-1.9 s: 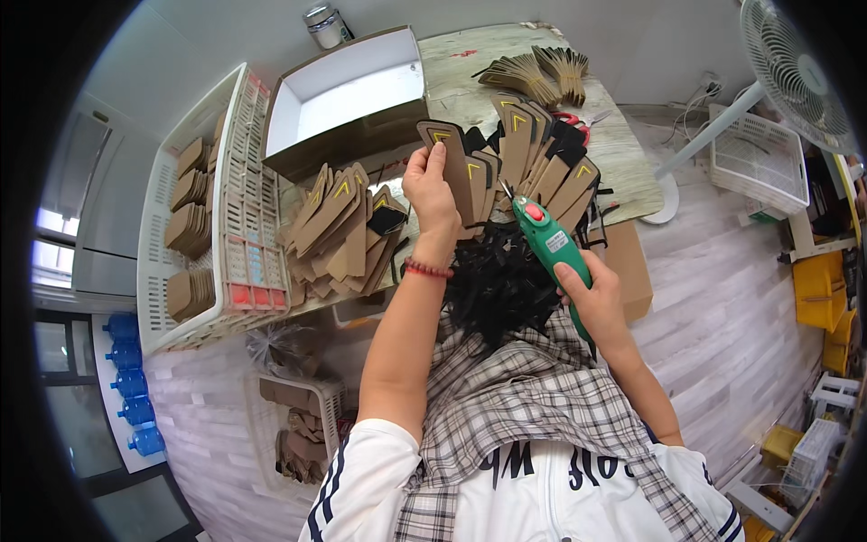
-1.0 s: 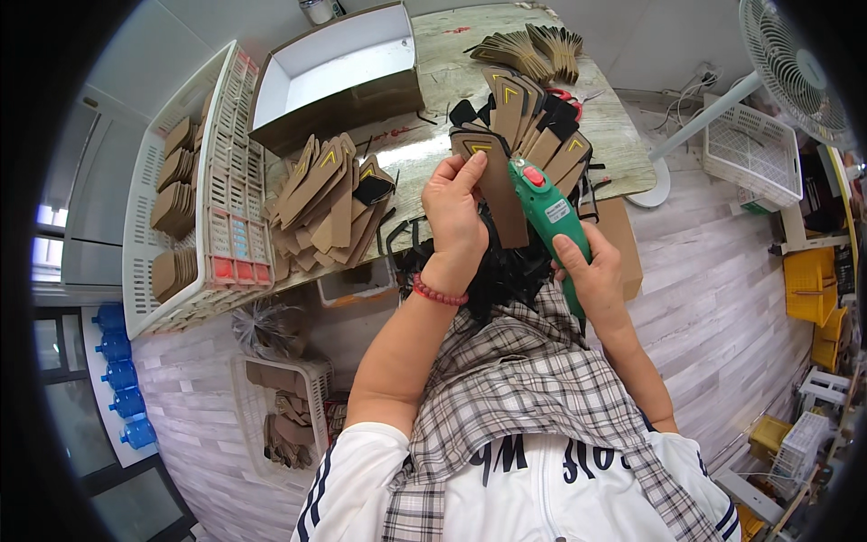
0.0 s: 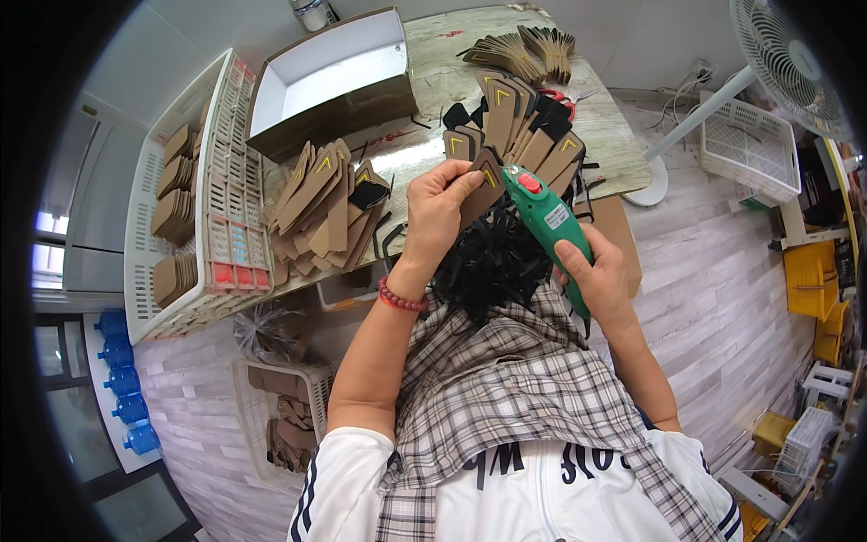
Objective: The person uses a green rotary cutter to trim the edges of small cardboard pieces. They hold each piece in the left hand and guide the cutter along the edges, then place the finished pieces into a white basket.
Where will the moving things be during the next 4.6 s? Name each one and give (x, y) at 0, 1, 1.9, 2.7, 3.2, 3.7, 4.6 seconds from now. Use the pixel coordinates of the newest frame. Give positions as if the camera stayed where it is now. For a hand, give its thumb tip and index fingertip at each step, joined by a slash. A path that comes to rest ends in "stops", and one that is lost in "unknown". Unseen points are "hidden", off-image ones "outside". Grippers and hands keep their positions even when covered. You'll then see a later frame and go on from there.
green electric cutter: (553, 220) (543, 228) (549, 223) (537, 222) (535, 225) (544, 219) (547, 222)
brown strip with yellow chevron: (471, 203) (394, 190) (355, 178) (304, 192) stops
brown strip with yellow chevron: (459, 149) (459, 149) (459, 149) (443, 170) (474, 183) (490, 203) (464, 207)
left hand: (478, 173)/(485, 175) (404, 155)/(410, 153) (353, 152)/(358, 146) (434, 144)/(426, 142) (447, 147)/(444, 152) (470, 163)/(469, 166) (474, 174)/(477, 172)
right hand: (556, 245)/(555, 239) (550, 251)/(548, 241) (553, 247)/(553, 240) (543, 244)/(545, 240) (538, 245)/(542, 241) (548, 241)/(549, 240) (552, 246)/(551, 240)

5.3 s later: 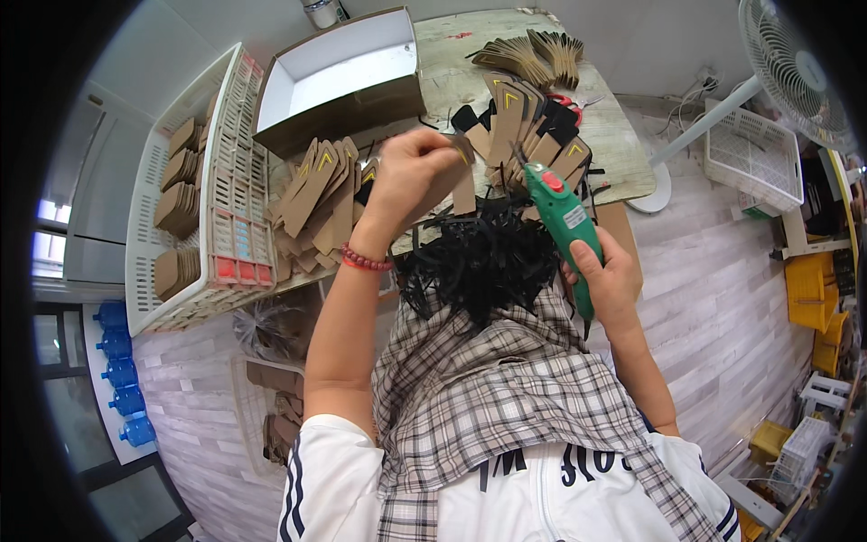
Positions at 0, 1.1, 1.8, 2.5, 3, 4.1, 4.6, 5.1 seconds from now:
green electric cutter: (569, 221) (548, 254) (554, 252) (548, 240) (553, 237) (554, 222) stops
brown strip with yellow chevron: (436, 190) (425, 160) (442, 156) (326, 157) (296, 181) stops
brown strip with yellow chevron: (463, 187) (463, 187) (463, 187) (463, 187) (452, 162) (502, 207) (473, 191) (473, 210)
left hand: (448, 154)/(445, 153) (474, 187)/(467, 180) (485, 201)/(480, 192) (387, 160)/(385, 160) (452, 142)/(440, 140) (488, 173)/(487, 173) (467, 162)/(477, 160) (480, 183)/(483, 182)
right hand: (569, 246)/(568, 237) (552, 277)/(556, 266) (562, 275)/(566, 265) (555, 263)/(556, 258) (557, 258)/(559, 257) (557, 245)/(557, 244) stops

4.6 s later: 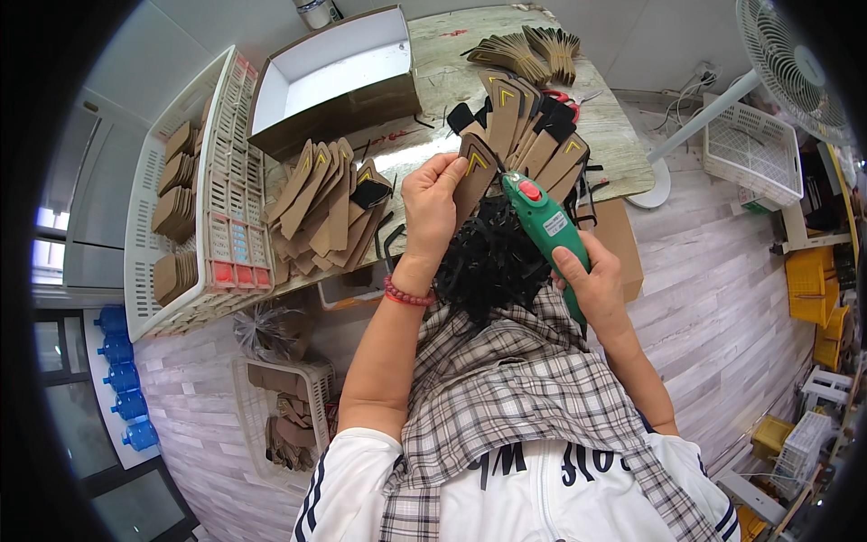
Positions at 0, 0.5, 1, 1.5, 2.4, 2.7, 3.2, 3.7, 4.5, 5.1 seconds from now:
green electric cutter: (551, 228) (553, 224) (565, 227) (557, 226) (574, 234) (549, 222) (554, 228) (561, 228) (562, 234) (573, 228)
brown strip with yellow chevron: (469, 190) (469, 210) (347, 203) stops
brown strip with yellow chevron: (503, 118) (503, 118) (503, 118) (503, 118) (499, 139) (478, 166) (492, 184) (509, 203) (481, 194) (480, 211)
brown strip with yellow chevron and black backing: (469, 127) (469, 127) (469, 127) (474, 133) (447, 159) stops
left hand: (463, 161)/(473, 159) (476, 182)/(479, 181) (419, 129)/(413, 132) (458, 130)/(447, 121) (494, 126)/(484, 121) (458, 136)/(461, 136) (465, 152)/(466, 153) (489, 167)/(491, 168) (476, 168)/(485, 173) (488, 185)/(487, 191)
right hand: (555, 250)/(555, 244) (557, 247)/(556, 242) (567, 249)/(565, 244) (561, 248)/(561, 245) (576, 254)/(575, 254) (553, 243)/(554, 244) (557, 253)/(557, 251) (564, 252)/(563, 249) (565, 258)/(564, 252) unknown

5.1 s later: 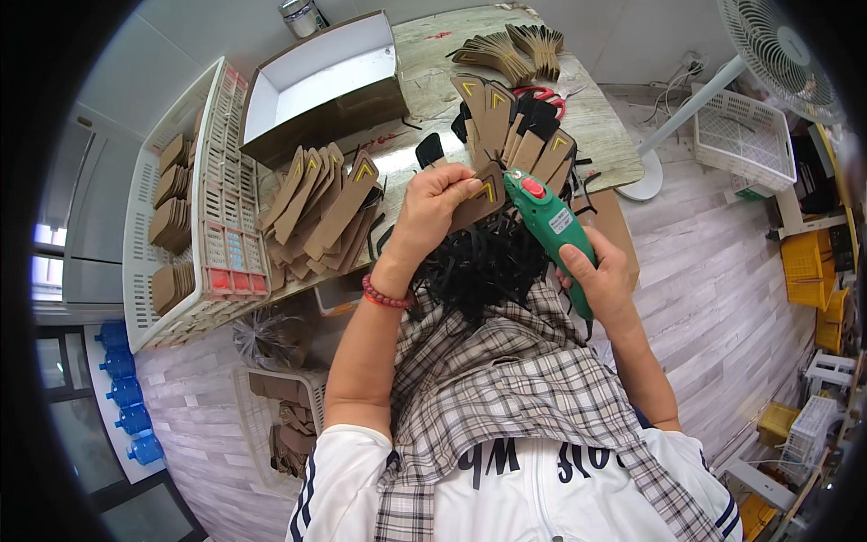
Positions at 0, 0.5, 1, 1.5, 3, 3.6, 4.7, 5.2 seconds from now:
green electric cutter: (562, 222) (571, 216) (561, 244) (548, 249) (548, 239) (536, 231) (545, 226) (543, 232)
brown strip with yellow chevron: (467, 209) (426, 175) (458, 161) (415, 166) (342, 205) stops
brown strip with yellow chevron and black backing: (432, 156) (432, 156) (432, 156) (432, 156) (446, 173) (441, 190) (486, 212) (457, 197)
left hand: (475, 183)/(475, 189) (427, 140)/(428, 138) (469, 200)/(471, 192) (461, 188)/(454, 178) (446, 149)/(414, 141) (427, 159)/(423, 156) (470, 180)/(466, 180) (451, 167)/(454, 162)

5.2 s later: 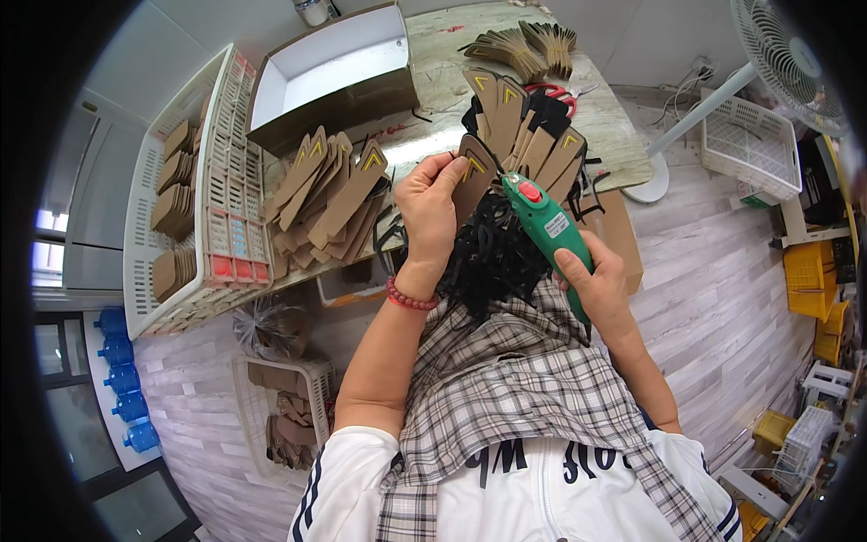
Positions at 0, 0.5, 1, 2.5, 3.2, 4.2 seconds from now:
green electric cutter: (553, 229) (557, 223) (567, 231) (552, 240) (577, 242) (562, 217)
brown strip with yellow chevron and black backing: (469, 190) (472, 210) (469, 179) (432, 156) (351, 193) (351, 193)
brown strip with yellow chevron: (485, 103) (485, 103) (485, 103) (485, 103) (490, 102) (505, 168)
left hand: (462, 159)/(466, 155) (480, 180)/(485, 176) (428, 194)/(428, 192) (476, 189)/(469, 182) (512, 107)/(491, 108) (481, 138)/(479, 138)
right hand: (557, 253)/(557, 244) (561, 249)/(561, 242) (570, 255)/(570, 246) (559, 264)/(561, 254) (580, 264)/(581, 261) (564, 241)/(563, 237)

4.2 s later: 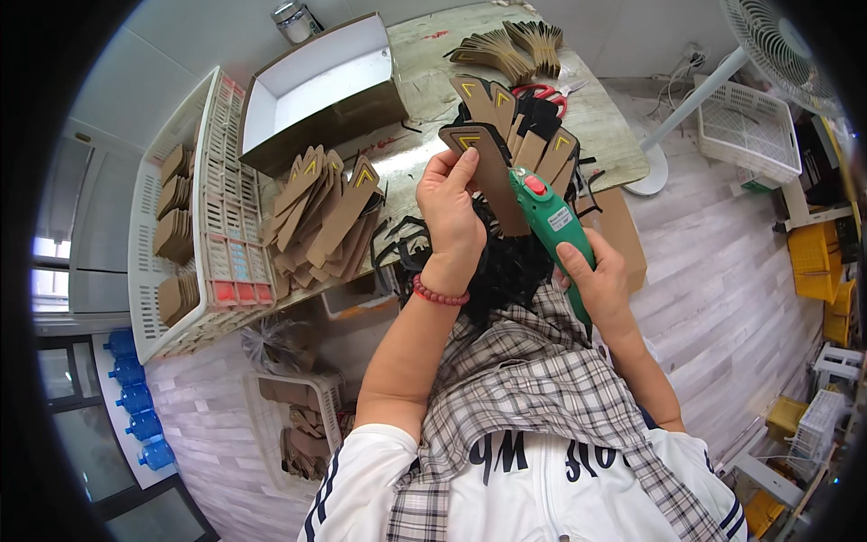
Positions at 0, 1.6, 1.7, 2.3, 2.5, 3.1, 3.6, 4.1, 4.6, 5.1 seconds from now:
green electric cutter: (555, 222) (562, 226) (561, 224) (575, 226) (570, 226) (546, 224) (555, 224) (558, 224) (559, 225) (566, 227)
brown strip with yellow chevron: (493, 179) (462, 210) (459, 209) (342, 212) stops
brown strip with yellow chevron: (478, 104) (478, 104) (478, 104) (479, 116) (472, 112) (474, 172) (495, 194) (477, 204) (474, 207) (463, 205)
left hand: (469, 149)/(467, 148) (475, 183)/(477, 185) (473, 184)/(475, 185) (472, 97)/(453, 103) (457, 97)/(447, 98) (444, 143)/(445, 144) (473, 160)/(475, 162) (473, 166)/(478, 165) (479, 176)/(487, 177) (478, 181)/(478, 179)
right hand: (559, 247)/(558, 242) (569, 250)/(567, 243) (569, 250)/(566, 244) (579, 248)/(576, 245) (574, 246)/(572, 243) (550, 246)/(551, 243) (559, 249)/(559, 244) (564, 249)/(563, 246) (564, 251)/(561, 243) (572, 252)/(570, 246)

